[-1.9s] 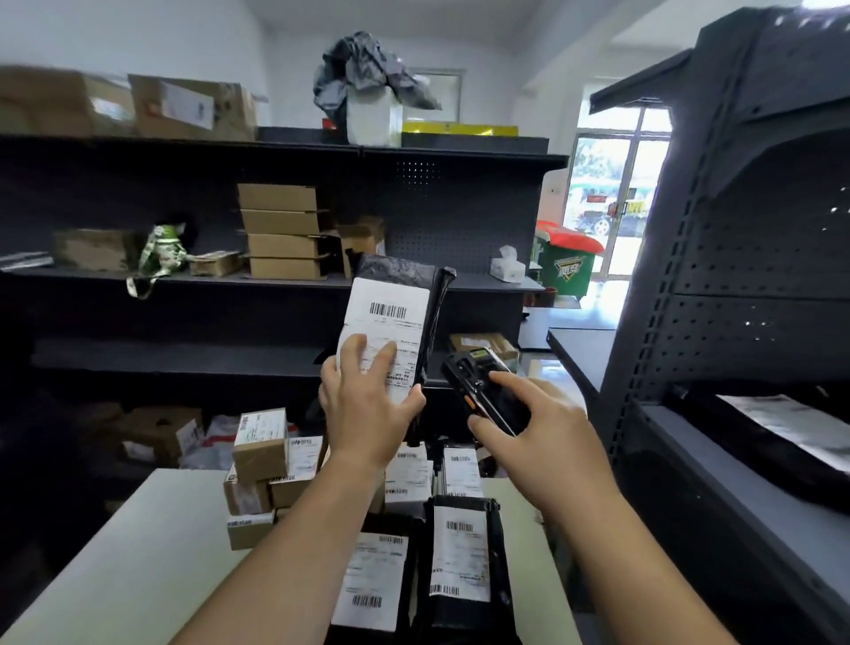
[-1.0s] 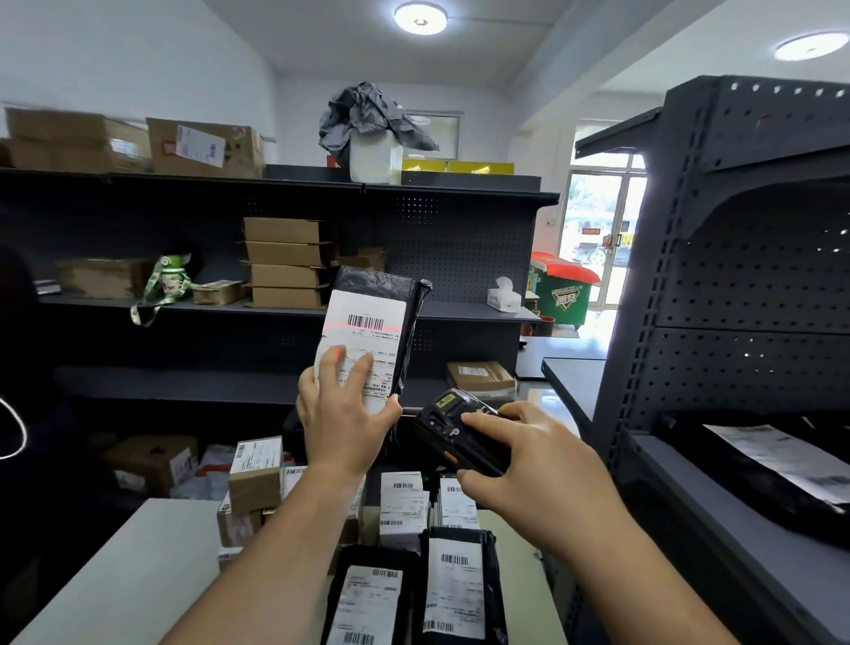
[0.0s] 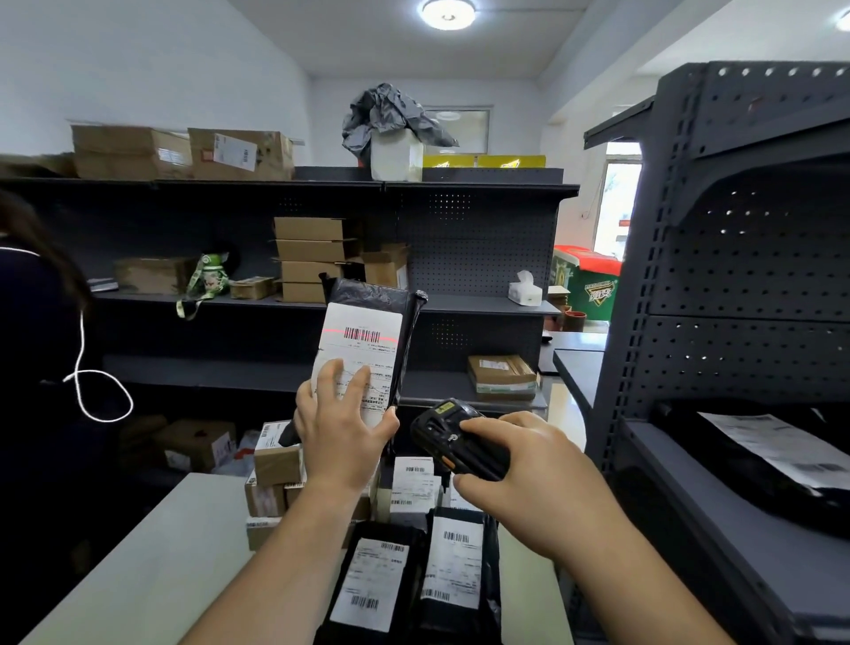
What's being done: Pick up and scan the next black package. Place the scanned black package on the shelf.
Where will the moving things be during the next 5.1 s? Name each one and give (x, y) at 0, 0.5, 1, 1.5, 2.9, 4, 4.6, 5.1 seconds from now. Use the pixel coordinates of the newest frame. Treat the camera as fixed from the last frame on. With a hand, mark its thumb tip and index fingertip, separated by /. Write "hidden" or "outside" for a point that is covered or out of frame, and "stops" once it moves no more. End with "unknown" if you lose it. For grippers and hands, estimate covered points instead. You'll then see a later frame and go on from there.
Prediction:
black handheld barcode scanner: (460, 442) (455, 451) (640, 525) hidden hidden outside outside outside
black package with white label: (363, 362) (355, 373) (479, 402) outside hidden outside outside outside
left hand: (390, 413)/(364, 377) (381, 425)/(355, 387) (499, 474)/(478, 408) outside unknown
right hand: (456, 473)/(454, 414) (452, 482)/(451, 422) (607, 576)/(652, 499) unknown

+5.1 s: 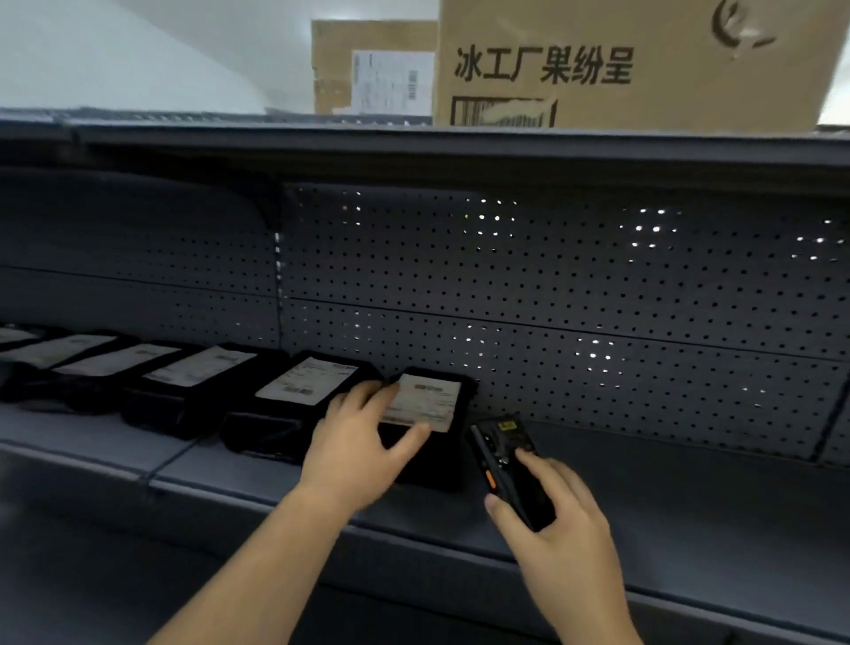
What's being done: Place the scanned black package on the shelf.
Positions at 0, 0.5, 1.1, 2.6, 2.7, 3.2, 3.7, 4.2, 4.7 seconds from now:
black handheld barcode scanner: (513, 471) (189, 577) outside outside outside outside outside outside outside
left hand: (428, 423)/(400, 379) (40, 604)/(76, 502) outside outside outside outside outside outside outside
right hand: (488, 503)/(510, 450) (142, 634)/(207, 541) outside outside outside outside outside outside outside

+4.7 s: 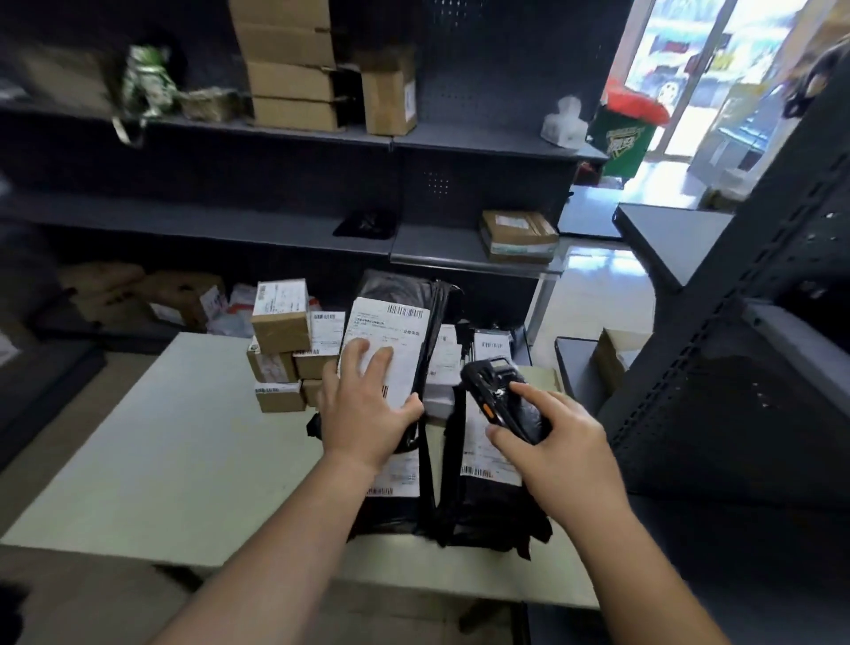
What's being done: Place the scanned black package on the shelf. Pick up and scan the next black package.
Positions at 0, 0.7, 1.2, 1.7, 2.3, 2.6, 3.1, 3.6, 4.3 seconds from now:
black handheld barcode scanner: (505, 399) (579, 273) (576, 301) (585, 326) hidden hidden hidden hidden hidden
black package with white label: (388, 356) (392, 184) (389, 199) (380, 233) outside hidden hidden hidden hidden
left hand: (418, 396)/(391, 351) (439, 248)/(402, 191) (432, 262)/(394, 204) (425, 300)/(388, 237) outside unknown
right hand: (492, 426)/(508, 381) (562, 310)/(572, 230) (568, 350)/(560, 257) (567, 368)/(572, 282) unknown

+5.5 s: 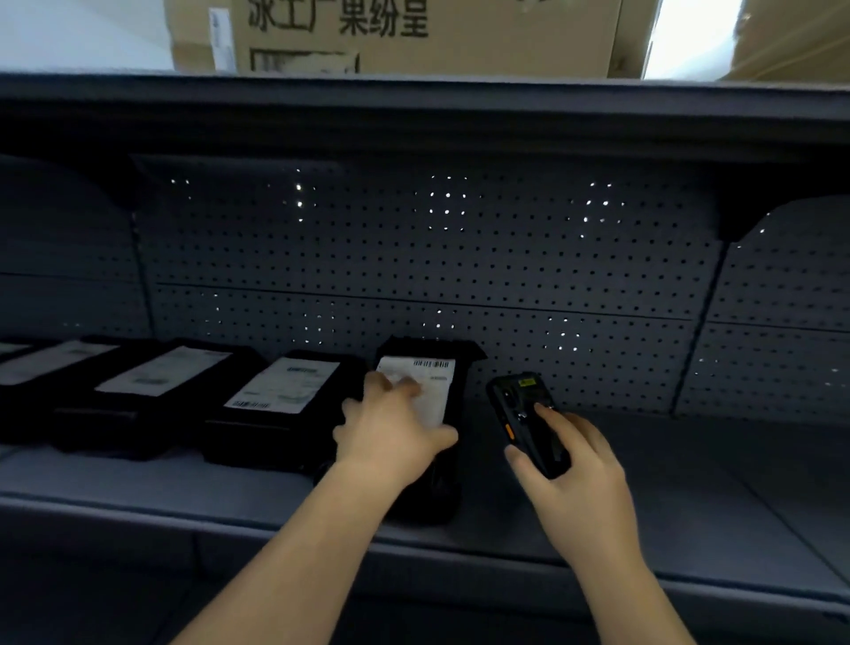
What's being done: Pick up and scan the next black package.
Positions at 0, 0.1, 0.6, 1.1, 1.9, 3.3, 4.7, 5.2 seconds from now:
black handheld barcode scanner: (530, 423) (531, 419) (542, 408) (527, 441) outside outside outside outside
black package with white label: (412, 426) (412, 446) (418, 419) (408, 417) stops
left hand: (450, 432)/(416, 388) (449, 439)/(415, 398) (455, 416)/(416, 387) (455, 416)/(425, 378) outside outside outside outside
right hand: (511, 451)/(533, 404) (512, 448)/(534, 402) (526, 436)/(543, 390) (513, 474)/(527, 421) outside outside outside outside

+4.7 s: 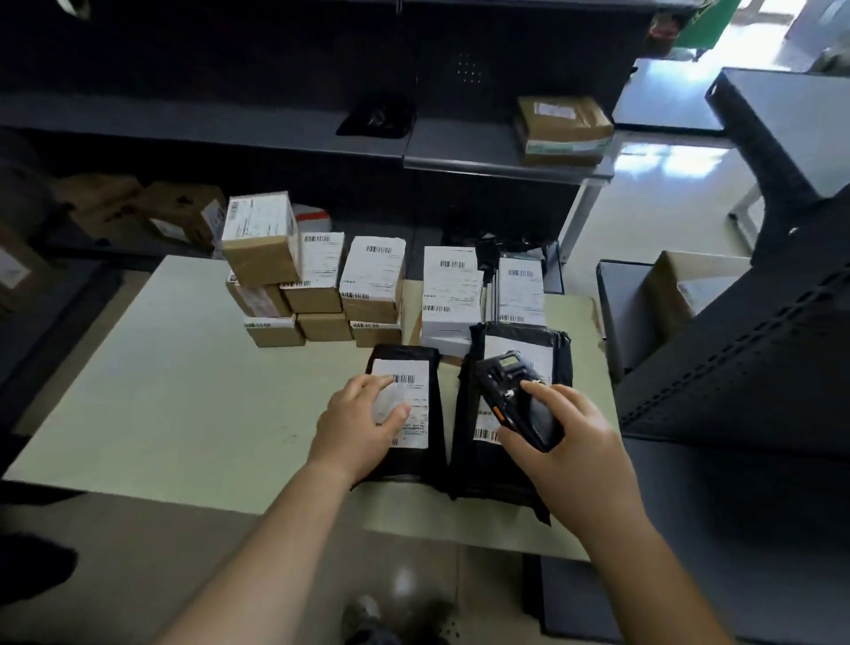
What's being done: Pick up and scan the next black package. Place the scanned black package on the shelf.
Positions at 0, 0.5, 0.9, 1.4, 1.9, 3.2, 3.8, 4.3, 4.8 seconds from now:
black handheld barcode scanner: (519, 400) (542, 394) (529, 398) (544, 346) (648, 171) (743, 384) hidden hidden hidden
black package with white label: (402, 414) (401, 408) (382, 416) (381, 323) (350, 50) (276, 205) hidden hidden hidden
left hand: (403, 402)/(389, 377) (436, 426)/(405, 397) (412, 437)/(387, 399) (418, 361)/(386, 305) (423, 158)/(360, 38) (354, 303)/(279, 168) unknown
right hand: (500, 430)/(520, 384) (526, 423)/(544, 379) (513, 429)/(530, 383) (523, 381)/(549, 325) (591, 242)/(648, 114) (630, 490)/(744, 298) unknown

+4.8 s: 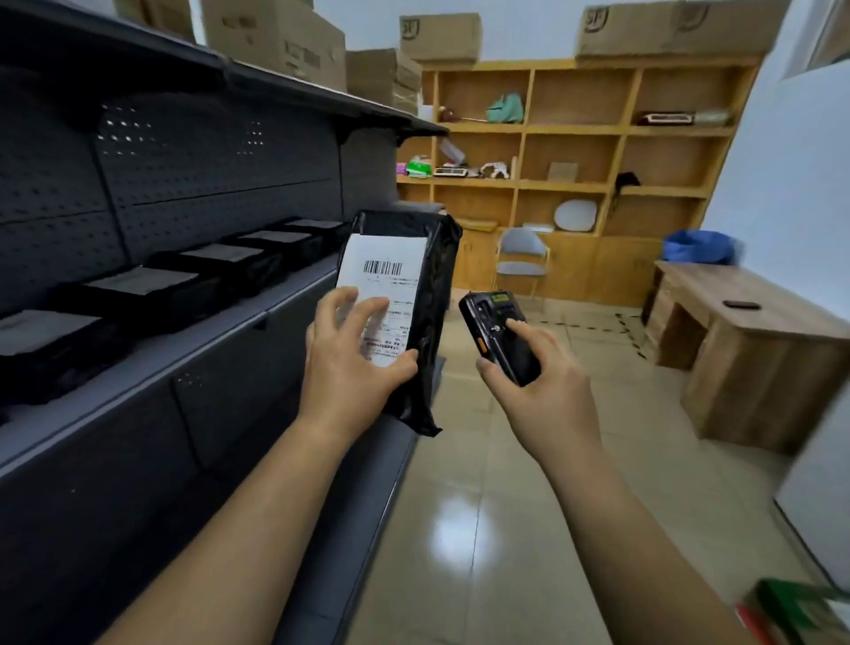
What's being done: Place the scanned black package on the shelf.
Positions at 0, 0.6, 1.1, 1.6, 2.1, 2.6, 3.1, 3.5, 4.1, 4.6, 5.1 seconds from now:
black handheld barcode scanner: (501, 336) (509, 246) (484, 213) (415, 199) (387, 199) (377, 200) (383, 202) (399, 202) (411, 248) (367, 385) outside
black package with white label: (393, 317) (464, 235) (452, 202) (393, 198) (360, 227) (343, 229) (354, 219) (352, 220) (352, 220) hidden hidden
left hand: (414, 355)/(390, 306) (475, 249)/(460, 232) (462, 212)/(449, 201) (404, 203)/(392, 193) (372, 217)/(347, 212) (356, 217)/(330, 216) (363, 203)/(341, 203) (401, 204)/(382, 200) (423, 260)/(397, 257) (430, 412)/(408, 446) unknown
right hand: (482, 360)/(504, 319) (501, 257)/(510, 238) (480, 221)/(484, 209) (417, 207)/(413, 196) (391, 204)/(384, 194) (381, 206)/(372, 196) (386, 208)/(378, 198) (404, 208)/(394, 197) (422, 257)/(402, 243) (396, 394)/(350, 387) unknown

